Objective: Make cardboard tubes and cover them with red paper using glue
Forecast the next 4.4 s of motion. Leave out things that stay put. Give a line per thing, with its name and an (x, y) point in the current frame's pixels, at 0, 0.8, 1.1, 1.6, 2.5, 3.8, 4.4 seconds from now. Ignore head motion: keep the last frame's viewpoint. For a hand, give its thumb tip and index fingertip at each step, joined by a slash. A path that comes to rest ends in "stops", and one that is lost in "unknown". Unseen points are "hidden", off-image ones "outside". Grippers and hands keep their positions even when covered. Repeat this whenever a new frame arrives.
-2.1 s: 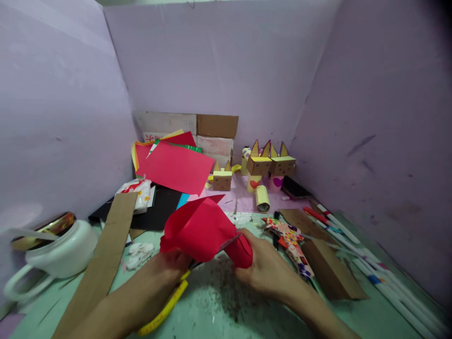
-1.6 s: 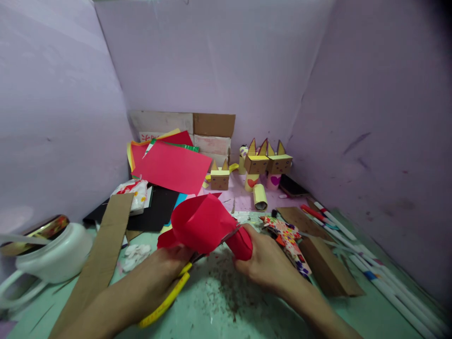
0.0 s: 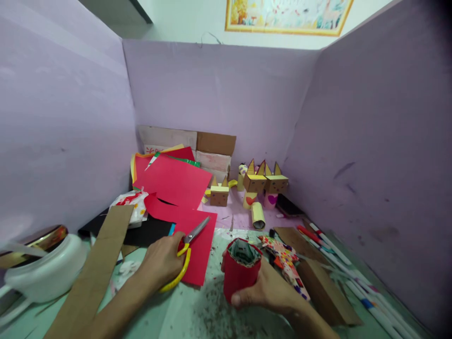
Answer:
scissors with red and yellow handles: (182, 247) (180, 248) (180, 248) (180, 248) (180, 248) (180, 247) (177, 238)
cardboard tube covered in red paper: (241, 270) (221, 272) (232, 287) (229, 277) (219, 259) (246, 248) (247, 248)
left hand: (184, 250)/(185, 246) (218, 306)/(231, 273) (213, 313)/(239, 285) (209, 298)/(231, 266) (210, 254)/(208, 248) (170, 258)/(173, 249) (177, 249)/(173, 229)
right hand: (230, 310)/(229, 270) (268, 240)/(254, 216) (252, 250)/(249, 244) (247, 259)/(250, 272) (246, 244)/(244, 263) (246, 235)/(240, 245) (244, 237)/(239, 246)

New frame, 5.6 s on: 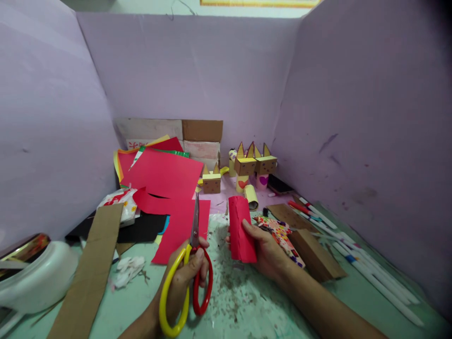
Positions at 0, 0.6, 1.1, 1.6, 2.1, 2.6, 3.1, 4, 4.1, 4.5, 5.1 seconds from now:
scissors with red and yellow handles: (191, 260) (194, 263) (205, 260) (207, 260) (204, 256) (205, 257) (207, 257) (205, 253) (204, 253) (200, 255) (183, 246)
cardboard tube covered in red paper: (242, 230) (248, 218) (250, 217) (252, 216) (251, 216) (250, 216) (248, 220) (241, 227) (241, 227) (238, 242) (230, 274)
left hand: (203, 246)/(206, 245) (204, 258)/(206, 244) (201, 274)/(209, 237) (200, 276)/(209, 237) (199, 269)/(207, 236) (198, 269)/(207, 237) (198, 272)/(208, 239) (197, 266)/(207, 237) (197, 266)/(207, 238) (204, 258)/(206, 237) (203, 244)/(195, 231)
right hand: (239, 220)/(235, 228) (251, 220)/(249, 215) (253, 221)/(248, 209) (252, 223)/(250, 205) (251, 220)/(248, 204) (250, 217)/(253, 219) (244, 224)/(246, 207) (238, 233)/(238, 211) (239, 235)/(237, 214) (238, 226)/(229, 236) (228, 239)/(213, 255)

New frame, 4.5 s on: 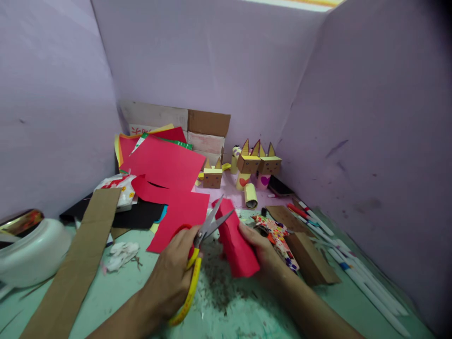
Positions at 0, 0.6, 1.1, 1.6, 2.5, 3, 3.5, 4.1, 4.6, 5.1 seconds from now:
scissors with red and yellow handles: (196, 247) (180, 237) (180, 228) (187, 232) (179, 254) (179, 254) (179, 254) (179, 254) (179, 254) (174, 236)
cardboard tube covered in red paper: (235, 238) (225, 268) (217, 241) (225, 238) (242, 240) (241, 257) (240, 246) (234, 239) (231, 244) (241, 238)
left hand: (199, 250)/(203, 230) (200, 236)/(192, 223) (201, 233)/(188, 220) (208, 236)/(196, 224) (258, 217)/(257, 189) (278, 221)/(275, 197) (284, 209)/(277, 189) (246, 266)/(244, 235) (243, 272)/(252, 246) (169, 244)/(172, 228)
right hand: (237, 222)/(226, 231) (225, 234)/(209, 249) (231, 266)/(214, 255) (230, 252)/(219, 222) (226, 261)/(224, 225) unknown

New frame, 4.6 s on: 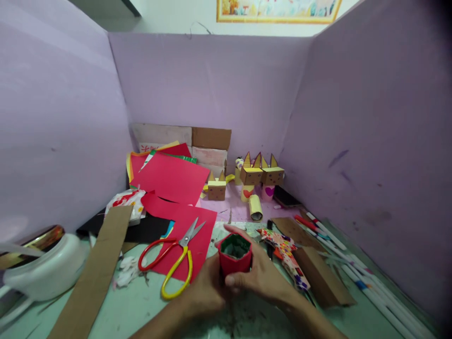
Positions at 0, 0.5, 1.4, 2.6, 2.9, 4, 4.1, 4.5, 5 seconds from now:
scissors with red and yellow handles: (177, 250) (180, 251) (201, 251) (202, 264) (201, 265) (191, 256) (191, 255) (189, 250) (186, 251)
cardboard tube covered in red paper: (234, 260) (244, 254) (253, 253) (251, 259) (254, 259) (253, 257) (253, 258) (247, 263) (243, 239)
left hand: (247, 290)/(256, 262) (175, 259)/(178, 242) (193, 253)/(210, 240) (179, 266)/(206, 252) (180, 264)/(202, 258) (190, 262)/(201, 262) unknown
right hand: (224, 284)/(221, 237) (240, 255)/(234, 238) (242, 252)/(234, 248) (244, 265)/(232, 260) (240, 263)/(234, 266) (243, 259)/(234, 250) (246, 259)/(237, 247) (246, 260)/(233, 248) (261, 233)/(254, 215)

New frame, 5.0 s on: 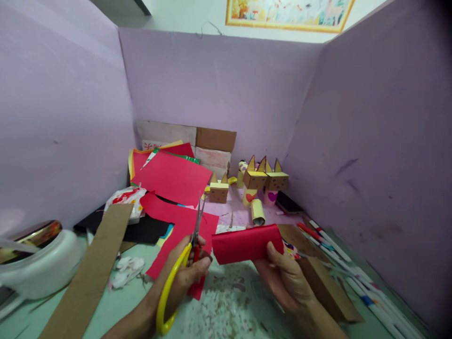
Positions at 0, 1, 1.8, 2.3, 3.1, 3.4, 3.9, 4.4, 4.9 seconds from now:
scissors with red and yellow handles: (188, 254) (195, 261) (210, 269) (211, 267) (211, 266) (209, 266) (211, 263) (214, 262) (214, 259)
cardboard tube covered in red paper: (247, 245) (255, 243) (266, 239) (264, 240) (263, 240) (261, 240) (253, 244) (251, 247) (250, 247)
left hand: (209, 256)/(205, 244) (206, 252)/(209, 242) (199, 277)/(215, 251) (199, 264)/(213, 251) (200, 268)/(212, 263) (197, 272)/(213, 259) (199, 269)/(213, 251) (213, 262)/(219, 239) (218, 260)/(218, 240)
right hand: (267, 240)/(258, 220) (267, 238)/(260, 235) (272, 241)/(262, 221) (273, 239)/(262, 221) (271, 238)/(265, 221) (267, 240)/(265, 221) (257, 248)/(255, 229) (254, 251)/(250, 227) (254, 249)/(249, 227)

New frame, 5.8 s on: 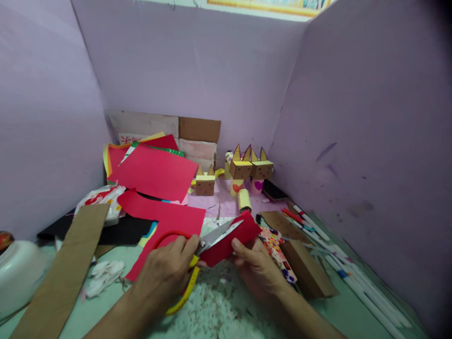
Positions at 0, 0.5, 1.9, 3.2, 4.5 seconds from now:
scissors with red and yellow handles: (196, 252) (197, 252) (202, 252) (140, 242) (132, 254)
cardboard tube covered in red paper: (230, 240) (230, 242) (229, 243) (221, 263) (220, 253)
left hand: (200, 257)/(200, 245) (197, 253)/(200, 243) (199, 251)/(199, 237) (142, 243)/(141, 244) (220, 290)/(209, 242)
right hand: (234, 240)/(231, 216) (231, 245)/(227, 227) (227, 246)/(224, 230) (232, 240)/(225, 231) (230, 242)/(226, 232)

